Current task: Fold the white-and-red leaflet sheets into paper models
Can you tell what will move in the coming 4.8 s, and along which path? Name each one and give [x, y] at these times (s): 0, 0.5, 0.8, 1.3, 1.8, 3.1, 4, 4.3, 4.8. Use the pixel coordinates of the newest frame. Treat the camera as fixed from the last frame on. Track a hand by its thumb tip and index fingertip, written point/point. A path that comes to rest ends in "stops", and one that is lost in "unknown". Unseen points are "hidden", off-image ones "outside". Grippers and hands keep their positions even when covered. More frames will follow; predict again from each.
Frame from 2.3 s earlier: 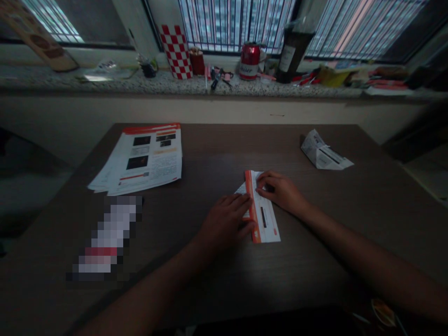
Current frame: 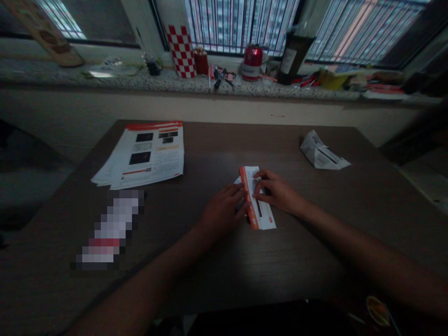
left hand: [249, 203]/[250, 194] [249, 207]/[250, 194] [248, 205]/[249, 190] [247, 201]/[248, 186] [247, 201]/[249, 185] [252, 210]/[249, 185] stops
right hand: [256, 195]/[256, 196] [257, 208]/[259, 208] [257, 198]/[257, 198] [254, 187]/[255, 187] [255, 198]/[257, 197] [257, 206]/[257, 205] [258, 195]/[258, 195] [254, 186]/[255, 187] [251, 168]/[252, 169]

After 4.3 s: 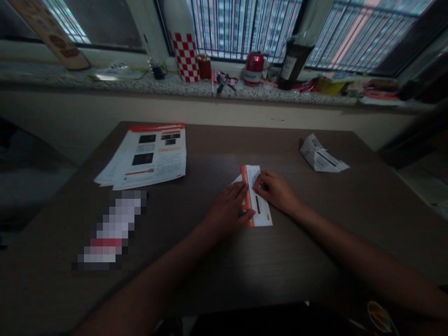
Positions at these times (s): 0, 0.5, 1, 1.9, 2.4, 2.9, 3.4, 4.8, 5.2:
left hand: [254, 212]/[250, 187] [254, 213]/[249, 187] [254, 213]/[249, 186] [237, 203]/[246, 190] [244, 218]/[248, 192] [242, 213]/[248, 192] [243, 215]/[249, 194] [228, 190]/[229, 178] [247, 215]/[258, 205]
right hand: [255, 187]/[256, 188] [252, 170]/[253, 171] [252, 163]/[252, 166] [266, 193]/[259, 186] [269, 203]/[260, 190] [269, 204]/[262, 192] [272, 195]/[263, 193] [274, 184]/[270, 180] [272, 189]/[265, 180]

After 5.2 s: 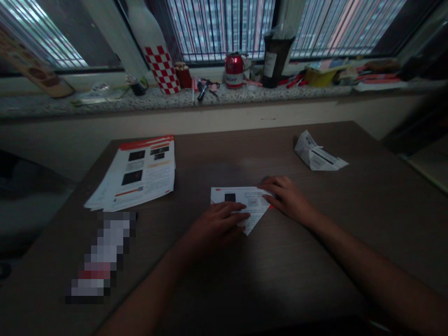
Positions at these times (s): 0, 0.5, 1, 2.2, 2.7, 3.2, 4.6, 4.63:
white-and-red leaflet sheet, partly folded: [246, 205] [242, 194] [239, 200] [242, 203] [240, 199] [241, 199] [246, 206] [246, 206]
left hand: [240, 228]/[250, 216] [236, 222]/[243, 202] [239, 220]/[239, 197] [237, 224]/[240, 206] [237, 222]/[241, 208] [231, 207]/[235, 201] [250, 238]/[253, 210] [251, 239]/[252, 211]
right hand: [265, 196]/[257, 188] [265, 203]/[258, 197] [258, 216]/[248, 205] [262, 220]/[251, 206] [261, 208]/[253, 206] [257, 200]/[252, 197] [255, 209]/[248, 198] [255, 209]/[248, 198]

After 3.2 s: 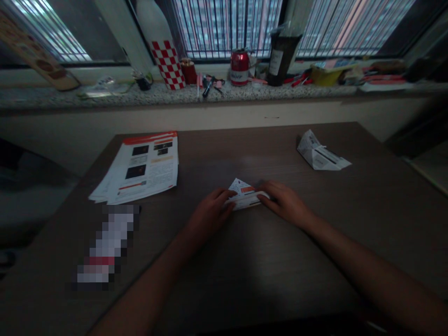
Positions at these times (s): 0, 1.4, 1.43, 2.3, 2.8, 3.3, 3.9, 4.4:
white-and-red leaflet sheet, partly folded: [243, 196] [248, 202] [248, 202] [251, 204] [252, 205] stops
left hand: [233, 204]/[238, 197] [252, 234]/[255, 207] [252, 235]/[254, 208] [257, 229]/[256, 208] [257, 229]/[258, 202] [257, 230]/[258, 201] [257, 219]/[258, 201] [257, 222]/[258, 196]
right hand: [259, 198]/[254, 194] [257, 206]/[250, 195] [257, 206]/[250, 195] [257, 204]/[248, 189] [257, 198]/[250, 184] stops

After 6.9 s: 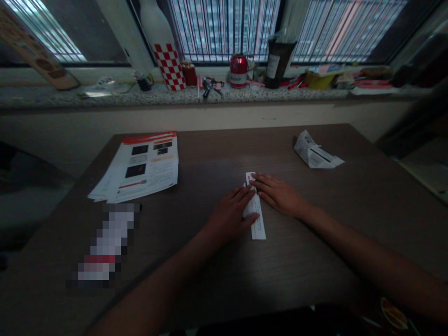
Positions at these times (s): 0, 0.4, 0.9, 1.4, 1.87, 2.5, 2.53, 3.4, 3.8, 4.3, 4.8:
right hand: [259, 195]/[248, 182] [260, 194]/[248, 182] [259, 193]/[260, 193] [260, 198]/[261, 198] [259, 184]/[259, 185] [256, 170]/[257, 171] [256, 171]/[257, 172] [258, 188]/[259, 187] [260, 197]/[260, 197] [262, 206]/[263, 205] [262, 208]/[263, 208]

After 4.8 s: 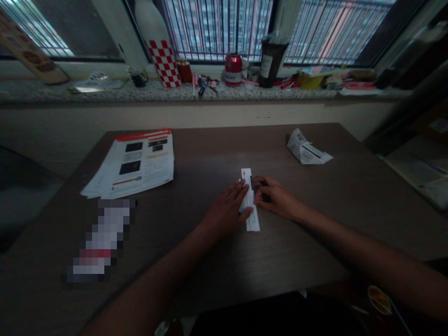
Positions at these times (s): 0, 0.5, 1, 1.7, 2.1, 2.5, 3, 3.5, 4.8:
white-and-red leaflet sheet, partly folded: [248, 199] [249, 199] [248, 199] [248, 200] [245, 194] [245, 194] [244, 187] [242, 187] [244, 191]
left hand: [251, 209]/[250, 188] [251, 210]/[249, 187] [251, 209]/[249, 187] [247, 209]/[249, 188] [242, 205]/[249, 184] [233, 203]/[246, 193] [248, 216]/[255, 195] [250, 219]/[254, 195] [238, 202]/[239, 199]
right hand: [256, 202]/[257, 202] [257, 212]/[258, 212] [261, 230]/[261, 230] [264, 241]/[251, 225] [260, 240]/[247, 225] [267, 208]/[255, 193] [266, 207]/[256, 190] [260, 202]/[254, 181] [258, 197]/[255, 189]

